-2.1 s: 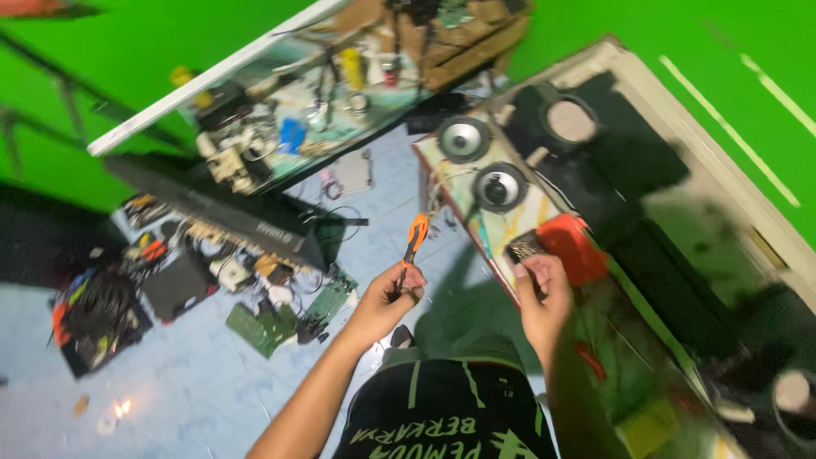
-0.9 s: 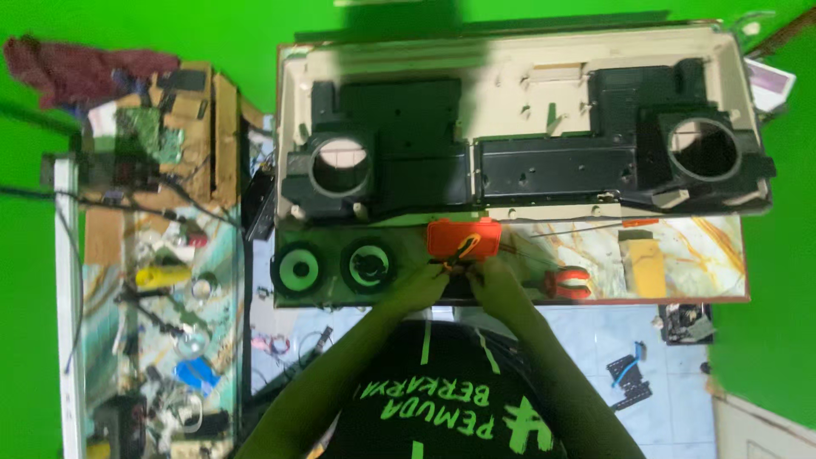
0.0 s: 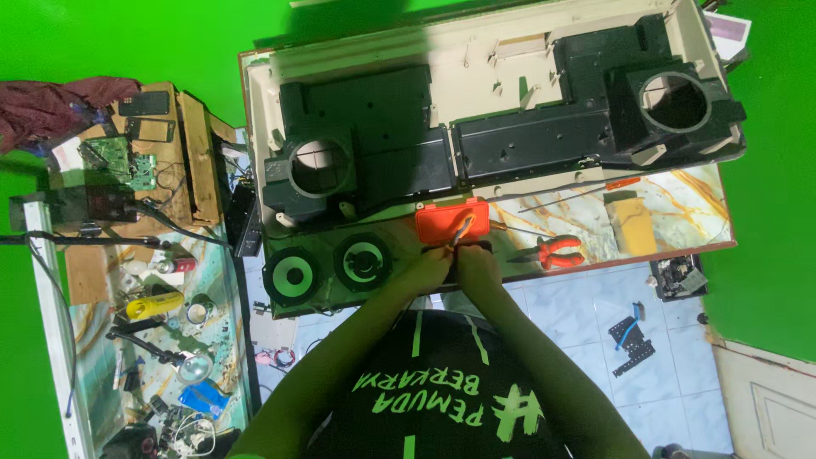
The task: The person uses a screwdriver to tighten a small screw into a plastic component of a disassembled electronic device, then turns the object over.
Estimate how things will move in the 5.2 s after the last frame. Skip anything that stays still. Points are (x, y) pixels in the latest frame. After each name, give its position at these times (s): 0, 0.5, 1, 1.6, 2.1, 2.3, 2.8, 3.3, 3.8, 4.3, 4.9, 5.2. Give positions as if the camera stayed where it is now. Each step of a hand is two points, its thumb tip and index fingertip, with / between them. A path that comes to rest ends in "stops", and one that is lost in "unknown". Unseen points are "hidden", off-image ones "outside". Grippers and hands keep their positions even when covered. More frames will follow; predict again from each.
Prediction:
long screwdriver with orange and black handle: (453, 246) (453, 246) (449, 243) (444, 237) (574, 290) (653, 321) (787, 373) outside outside outside outside outside
left hand: (452, 257)/(458, 257) (451, 255)/(455, 259) (448, 249)/(450, 253) (433, 234)/(458, 254) (570, 286)/(570, 294) (649, 313)/(645, 321) (765, 363)/(756, 366) outside outside outside outside outside
right hand: (460, 264)/(462, 265) (454, 261)/(458, 260) (455, 260)/(454, 253) (468, 264)/(471, 260) (574, 294)/(576, 288) (652, 324)/(652, 321) (792, 394)/(815, 387) outside outside outside outside outside

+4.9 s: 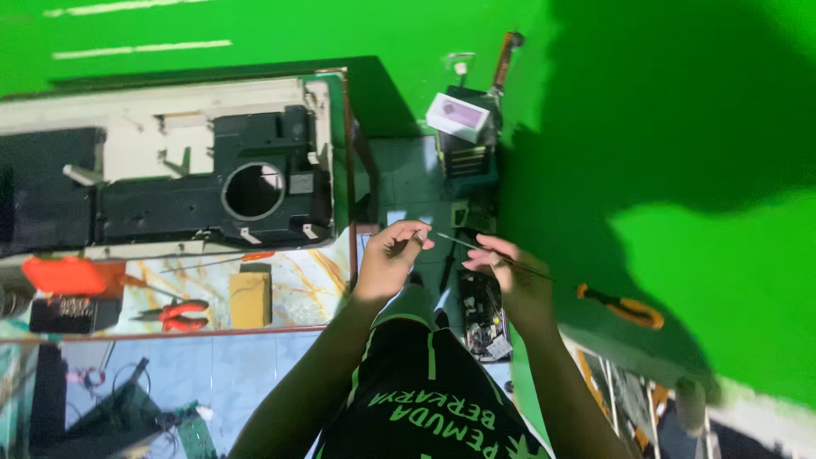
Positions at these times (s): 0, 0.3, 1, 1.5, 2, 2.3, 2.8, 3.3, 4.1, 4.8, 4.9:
long screwdriver with orange and black handle: (555, 280) (532, 206) (454, 100) (366, 43) (311, 12) (294, 18) outside outside outside outside outside
small metal screw: hidden hidden hidden hidden hidden hidden (241, 116) (240, 100) (231, 85) stops
left hand: (422, 236)/(429, 230) (399, 191)/(402, 186) (344, 127)/(343, 123) (286, 124)/(283, 121) (265, 126)/(263, 126) (257, 129)/(255, 133) (241, 113)/(240, 118) (238, 100)/(234, 106) (236, 89)/(228, 93) (235, 95)/(229, 96) (237, 97)/(231, 97)
right hand: (489, 254)/(479, 241) (456, 195)/(451, 192) (381, 118)/(375, 113) (305, 88)/(303, 88) (270, 79)/(266, 86) (255, 80)/(249, 89) (236, 71)/(236, 75) (232, 64)/(232, 67) (229, 59)/(231, 62) (239, 69)/(241, 73) (239, 70)/(241, 73)

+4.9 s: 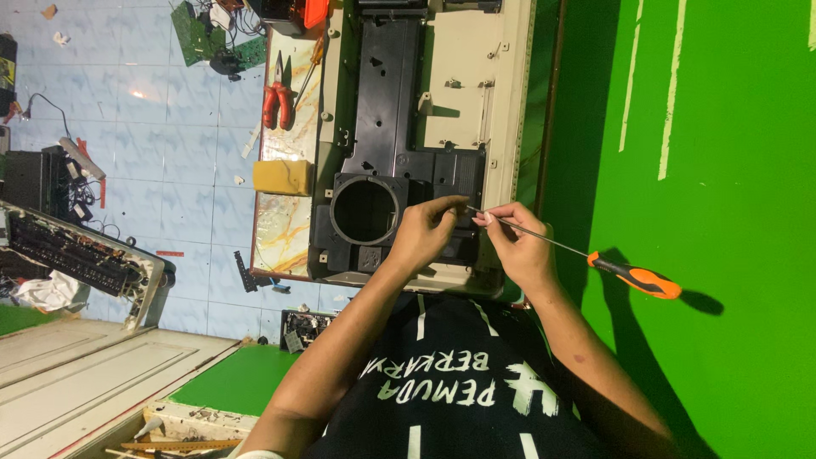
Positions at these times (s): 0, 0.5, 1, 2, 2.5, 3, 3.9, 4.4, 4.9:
long screwdriver with orange and black handle: (579, 252) (579, 249) (573, 219) (544, 183) (540, 178) (539, 173) (529, 158) (497, 151) (490, 130)
small metal screw: (467, 207) (464, 198) (480, 168) (480, 143) (482, 143) (481, 143) (482, 145) hidden hidden
left hand: (452, 212)/(462, 198) (455, 204)/(458, 189) (466, 192)/(460, 145) (466, 194)/(470, 136) (467, 193)/(473, 133) (466, 193)/(473, 134) (463, 179)/(464, 128) (489, 143)/(498, 127) (483, 139)/(494, 125)
right hand: (488, 217)/(487, 216) (490, 212)/(489, 211) (498, 181)/(502, 180) (492, 155)/(498, 154) (492, 155)/(496, 153) (491, 152)/(497, 150) (487, 150)/(494, 149) (486, 161)/(486, 148) (507, 119)/(503, 83)

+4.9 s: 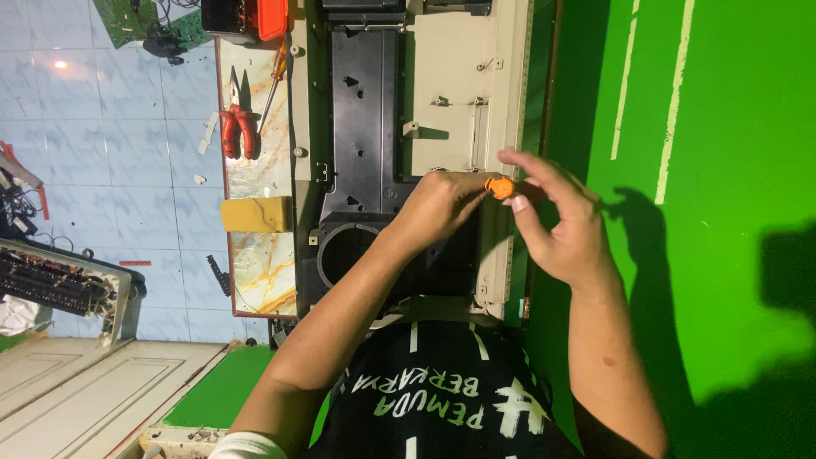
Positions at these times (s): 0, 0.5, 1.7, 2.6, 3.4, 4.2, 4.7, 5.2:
long screwdriver with orange and black handle: (491, 186) (500, 186) (498, 193) (501, 195) stops
left hand: (484, 196)/(495, 180) (496, 205)/(503, 164) (495, 214)/(500, 174) (501, 212)/(491, 171) (498, 212)/(490, 193) (498, 210)/(501, 184) stops
right hand: (516, 196)/(512, 158) (501, 197)/(521, 174) (494, 202)/(496, 176) (504, 205)/(507, 184) (493, 208)/(511, 190) (505, 215)/(506, 188) (504, 215)/(499, 191) (502, 217)/(504, 183)

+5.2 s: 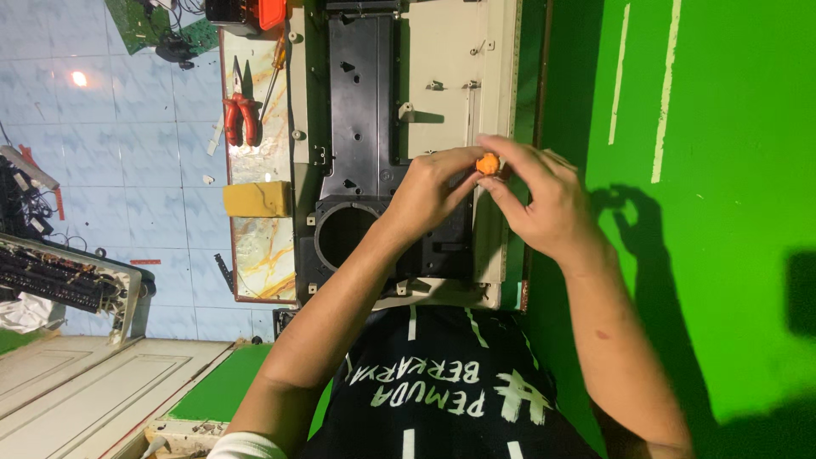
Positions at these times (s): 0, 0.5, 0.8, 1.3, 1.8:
long screwdriver with orange and black handle: (485, 166) (478, 182) (444, 191) (274, 264) (99, 393)
left hand: (483, 176)/(488, 153) (479, 197)/(475, 165) (441, 204)/(439, 198) (280, 274)/(301, 284) (115, 395)/(131, 388)
right hand: (489, 180)/(490, 145) (475, 225)/(473, 216) (454, 245)/(472, 253) (377, 251)/(404, 264) (179, 311)/(173, 301)

